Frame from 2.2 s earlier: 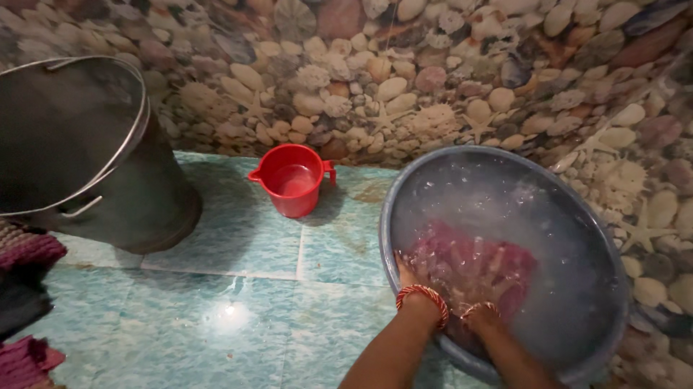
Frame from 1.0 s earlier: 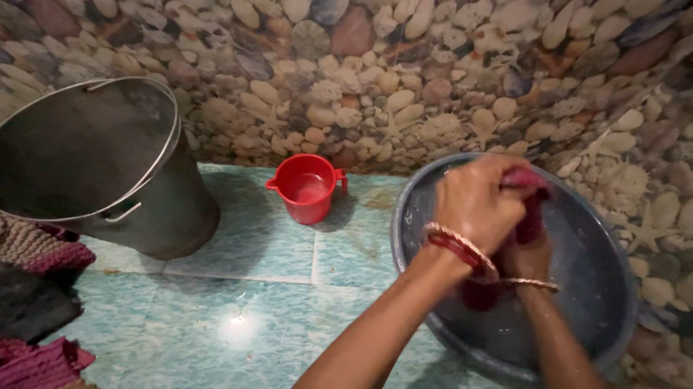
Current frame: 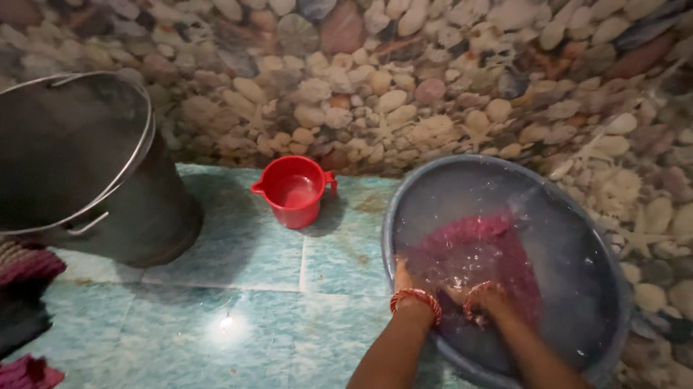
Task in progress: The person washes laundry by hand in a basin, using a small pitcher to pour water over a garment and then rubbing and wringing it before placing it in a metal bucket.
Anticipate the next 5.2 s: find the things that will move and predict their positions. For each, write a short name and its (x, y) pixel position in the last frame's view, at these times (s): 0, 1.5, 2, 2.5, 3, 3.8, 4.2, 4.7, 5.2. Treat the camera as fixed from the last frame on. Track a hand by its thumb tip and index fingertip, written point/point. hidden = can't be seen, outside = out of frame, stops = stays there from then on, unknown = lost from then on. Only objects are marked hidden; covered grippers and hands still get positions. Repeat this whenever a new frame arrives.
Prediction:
dark pink knitted cloth: (482, 261) (541, 312) (541, 312) (541, 312) (541, 312) (485, 263) (470, 285) (475, 266) (450, 280)
left hand: (435, 292)/(430, 268) (562, 237)/(559, 163) (579, 224)/(581, 150) (593, 217)/(591, 139) (586, 221)/(582, 138) (453, 273)/(446, 230) (436, 265)/(436, 241) (428, 297)/(419, 265) (393, 230)/(409, 215)
right hand: (449, 272)/(455, 263) outside outside unknown

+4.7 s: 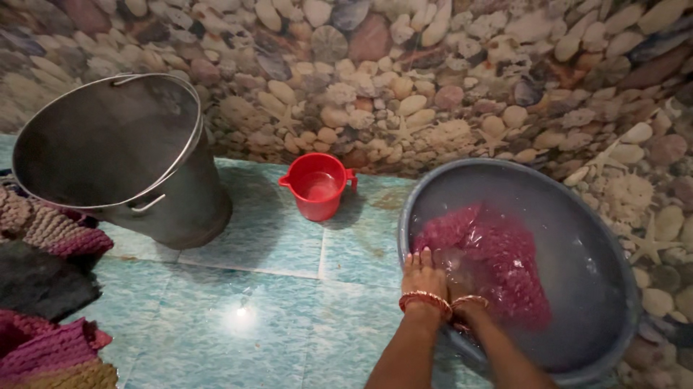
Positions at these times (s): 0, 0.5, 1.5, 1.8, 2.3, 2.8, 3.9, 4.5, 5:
dark pink knitted cloth: (489, 259) (468, 262) outside (35, 175) (60, 243) (67, 220) (132, 257) (114, 231) outside
left hand: (443, 286)/(435, 256) (415, 213)/(430, 199) (80, 191)/outside (23, 206)/outside (71, 235)/(35, 205) (140, 281)/(18, 155) (163, 284)/(156, 268) (196, 298)/(46, 185) (93, 262)/(11, 161)
right hand: (436, 303)/(440, 277) (405, 242)/(441, 198) outside (101, 118)/(186, 81) (58, 296)/(105, 159) (51, 233)/(58, 166) (104, 187)/(124, 181) (70, 146)/(124, 139) (1, 93)/outside

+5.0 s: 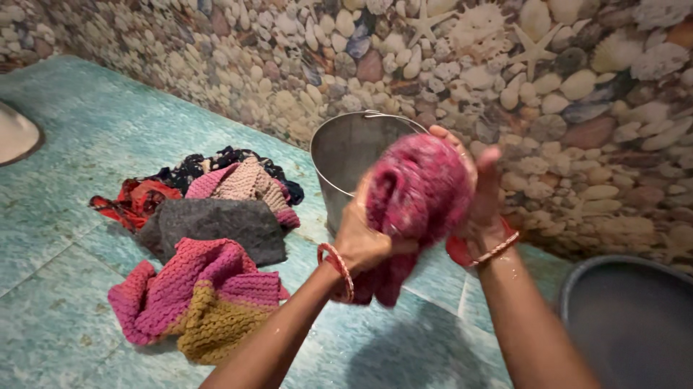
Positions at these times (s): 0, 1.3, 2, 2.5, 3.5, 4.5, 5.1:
dark pink knitted cloth: (414, 203) (383, 185) (392, 184) (381, 170) (412, 173) (375, 156) (390, 173)
left hand: (417, 243)/(385, 166) (407, 214)/(357, 172) (399, 209)/(386, 183) (390, 188)/(370, 163) (434, 211)/(386, 171) (369, 129)/(358, 143) (351, 169)/(328, 180)
right hand: (499, 148)/(432, 123) (383, 246)/(402, 185) (359, 247)/(372, 213) (370, 240)/(400, 189) (439, 190)/(396, 189) (416, 158)/(401, 149) (414, 148)/(411, 151)

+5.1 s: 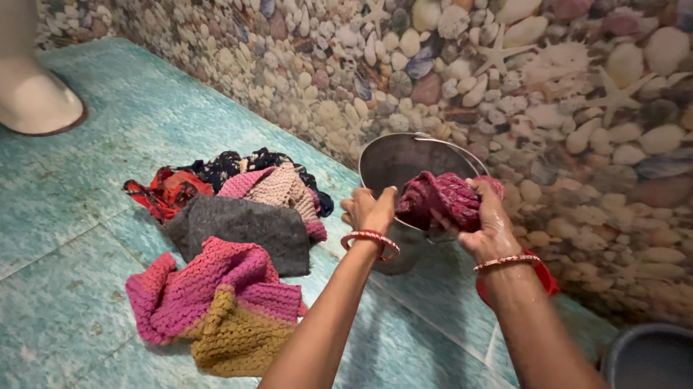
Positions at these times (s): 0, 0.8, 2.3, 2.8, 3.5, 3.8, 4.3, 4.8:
dark pink knitted cloth: (444, 202) (480, 158) (429, 193) (402, 210) stops
pink and mustard striped knitted cloth: (217, 303) (217, 303) (217, 303) (217, 303) (223, 307) (214, 301) (313, 360) (341, 360)
left hand: (395, 190)/(366, 197) (396, 215)/(371, 212) (402, 221)/(369, 215) (376, 224)/(353, 222) (245, 338)/(253, 311) (271, 319)/(264, 306) outside/(440, 381) (344, 372)/(313, 331)
right hand: (470, 179)/(464, 180) (547, 135)/(525, 128) (454, 175)/(445, 173) (420, 191)/(436, 182) (303, 297)/(302, 288) (324, 307)/(323, 297) (457, 333)/(457, 323) (418, 382)/(434, 361)

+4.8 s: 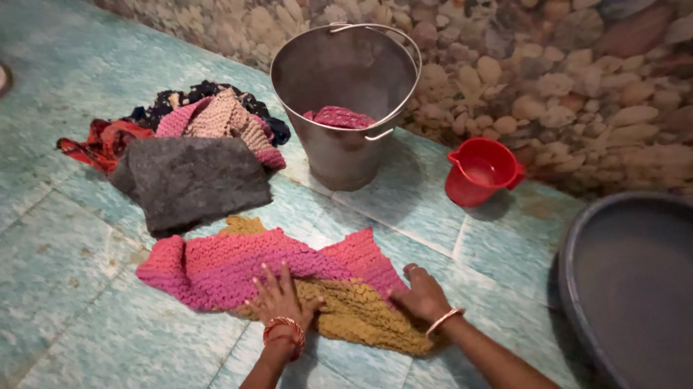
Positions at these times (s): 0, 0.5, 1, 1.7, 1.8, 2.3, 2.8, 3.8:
pink and mustard striped knitted cloth: (298, 281) (328, 278) (358, 264) (400, 265) (399, 263) (395, 265) (358, 278) (353, 282)
left hand: (319, 294)/(282, 263) (347, 294)/(329, 264) (264, 261)/(234, 276) (315, 248)/(311, 224) (316, 249)/(309, 211) (287, 255)/(259, 235) (292, 296)/(274, 258) (330, 302)/(289, 275)
right hand: (392, 290)/(407, 268) (439, 248)/(448, 242) (396, 307)/(401, 279) (420, 275)/(425, 274) (411, 292)/(423, 281) (417, 333)/(418, 294) (429, 312)/(437, 293) (404, 294)/(406, 263)

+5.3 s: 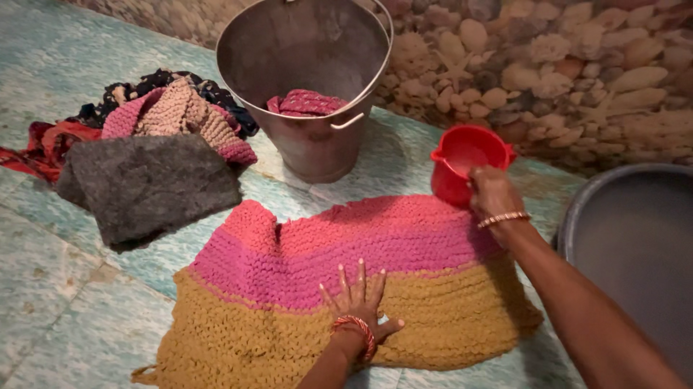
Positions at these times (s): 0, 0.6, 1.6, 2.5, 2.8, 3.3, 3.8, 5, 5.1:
red plastic pitcher: (469, 162) (463, 317) (512, 288) (662, 285) (650, 274) outside (599, 320) (438, 290) (445, 307)
pink and mustard striped knitted cloth: (346, 286) (348, 286) (348, 286) (348, 286) (348, 286) (356, 276) (351, 291) stops
left hand: (406, 326)/(382, 270) (417, 332)/(403, 279) (409, 319)/(399, 266) (420, 306)/(407, 266) (419, 298)/(421, 269) (434, 269)/(422, 266) (471, 319)/(467, 282) (285, 299)/(237, 288) (319, 313)/(272, 289)
right hand: (474, 182)/(474, 179) (438, 353)/(445, 324) (472, 328)/(472, 309) (601, 290)/(613, 281) (608, 290)/(637, 286) (679, 334)/outside (611, 377)/(620, 360) (437, 342)/(444, 317) (427, 359)/(431, 339)

